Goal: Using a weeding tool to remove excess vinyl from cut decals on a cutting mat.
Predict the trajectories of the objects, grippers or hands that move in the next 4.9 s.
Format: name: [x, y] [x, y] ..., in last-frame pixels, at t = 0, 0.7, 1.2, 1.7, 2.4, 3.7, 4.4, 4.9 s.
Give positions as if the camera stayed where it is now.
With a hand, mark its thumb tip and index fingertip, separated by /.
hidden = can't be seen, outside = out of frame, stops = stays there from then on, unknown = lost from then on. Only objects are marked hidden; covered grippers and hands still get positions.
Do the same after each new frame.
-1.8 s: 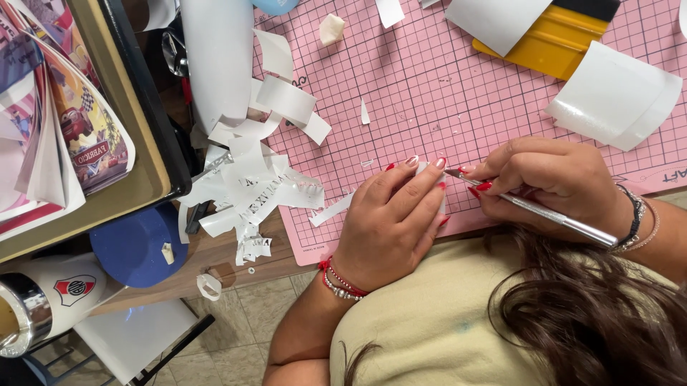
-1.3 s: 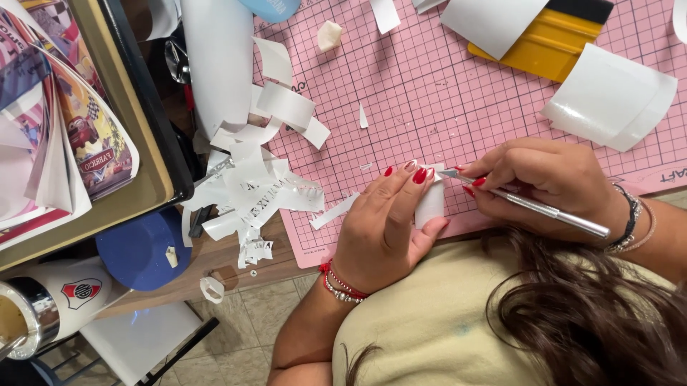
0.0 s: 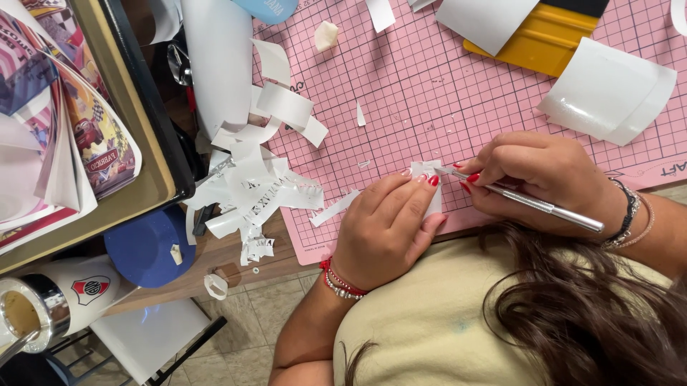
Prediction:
left hand: [442, 213]/[431, 186] [440, 211]/[428, 189] [439, 212]/[428, 192] [442, 216]/[414, 190] [441, 213]/[412, 185] [447, 209]/[431, 206] [444, 206]/[431, 201] [441, 205]/[438, 186]
right hand: [470, 194]/[494, 188] [471, 195]/[484, 186] [468, 200]/[482, 188] [469, 199]/[484, 189] [469, 198]/[481, 186] [466, 186]/[482, 180] [467, 186]/[483, 181] [469, 188]/[492, 185]

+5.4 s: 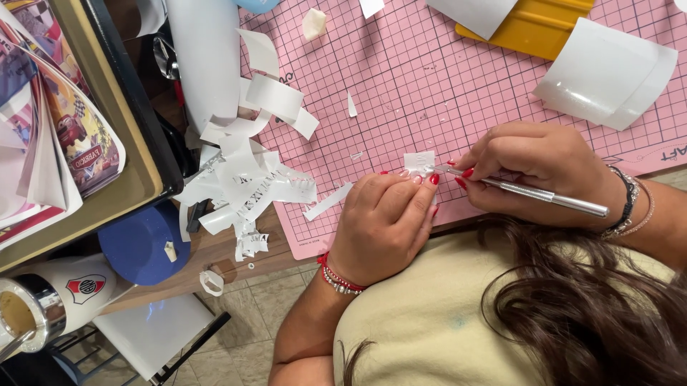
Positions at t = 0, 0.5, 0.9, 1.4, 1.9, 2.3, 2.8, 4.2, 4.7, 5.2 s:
silver craft knife: [522, 190] [518, 190] [532, 178] [529, 117] [474, 91] [471, 92] [468, 93] [460, 92] [476, 100] [488, 95]
left hand: [435, 202]/[434, 184] [440, 206]/[426, 200] [440, 206]/[424, 205] [442, 213]/[425, 205] [440, 212]/[424, 211] [440, 208]/[424, 210] [440, 213]/[425, 207] [440, 210]/[428, 202] stops
right hand: [465, 191]/[484, 183] [464, 189]/[484, 184] [465, 183]/[484, 170] [474, 146]/[489, 135] [450, 106]/[475, 73] [445, 107]/[475, 74] [446, 111]/[472, 75] [440, 106]/[456, 76] [456, 118]/[477, 92] [471, 103]/[490, 80]

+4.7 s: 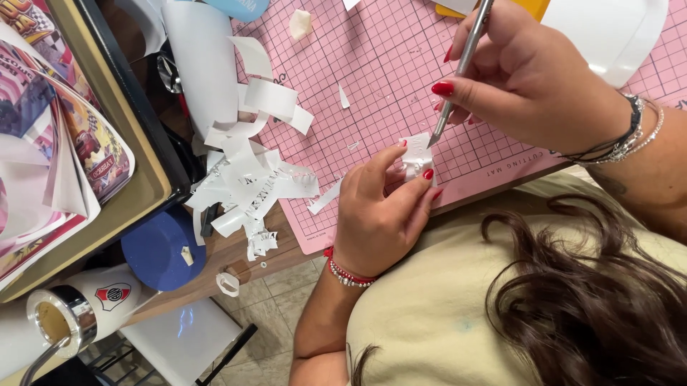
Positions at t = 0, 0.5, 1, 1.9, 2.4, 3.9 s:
silver craft knife: [460, 71] [471, 64] [509, 102] [495, 111] [492, 115] [503, 134]
right hand: [443, 91]/[460, 63] [455, 74]/[471, 49] [474, 127]/[503, 97] [458, 133]/[487, 108] [455, 130]/[479, 110] [464, 149]/[488, 129]

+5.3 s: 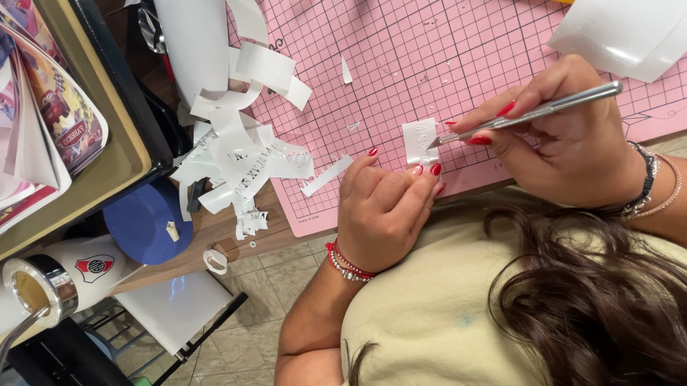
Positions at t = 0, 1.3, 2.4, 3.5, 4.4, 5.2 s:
silver craft knife: [524, 117] [638, 90] [357, 149] [524, 97] [519, 120] [526, 135]
small white decal on backing paper: [421, 144] [423, 147] hidden [415, 143] [414, 146] [418, 129]
white excess vinyl strip with letter cutouts: hidden hidden hidden hidden [421, 169] [425, 151]
clump of white vinyl scraps: [240, 166] [240, 166] [227, 194] [245, 172] stops
left hand: [438, 183]/[431, 179] [442, 186]/[432, 182] [428, 187]/[419, 187] [435, 179]/[431, 175] [447, 189]/[430, 189] [441, 186]/[431, 167]
right hand: [482, 131]/[523, 109] [623, 97]/[617, 66] [366, 154]/[352, 155] [476, 124]/[491, 106] [469, 136]/[497, 123] [466, 138]/[506, 129]

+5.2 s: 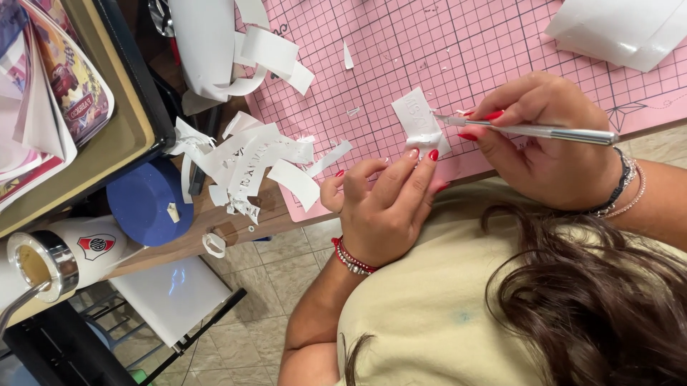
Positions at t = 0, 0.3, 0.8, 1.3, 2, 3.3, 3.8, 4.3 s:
silver craft knife: [526, 129] [540, 126] [534, 128] stops
white excess vinyl strip with letter cutouts: [425, 144] [424, 144] [423, 145] [423, 144] [424, 144] [426, 150] [428, 154] [427, 165]
left hand: [440, 179]/[431, 160] [440, 178]/[432, 159] [437, 178]/[431, 159] [440, 180]/[431, 160] [441, 179]/[432, 160] [444, 178]/[430, 174] [447, 180]/[431, 178] [445, 190]/[431, 187]

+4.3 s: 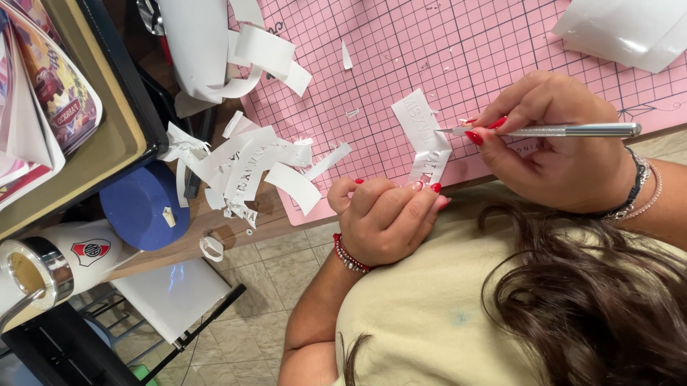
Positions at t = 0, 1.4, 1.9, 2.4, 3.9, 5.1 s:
silver craft knife: [538, 130] [536, 131] [546, 129] [563, 124] [564, 126] [583, 126]
white excess vinyl strip with letter cutouts: [428, 170] [423, 188] [367, 213] [232, 173] [225, 169] [214, 183]
clump of white vinyl scraps: [242, 162] [242, 162] [242, 162] [241, 156] [238, 148] [223, 170]
left hand: [446, 196]/[432, 194] [441, 215]/[425, 218] [373, 261]/[363, 246] [240, 171]/[229, 174] [254, 153]/[170, 167] [298, 181]/[292, 166]
right hand: [474, 136]/[514, 127] [474, 134]/[513, 129] [483, 133]/[516, 129] [499, 129]/[546, 116] [497, 137]/[536, 130] [516, 132]/[523, 117]

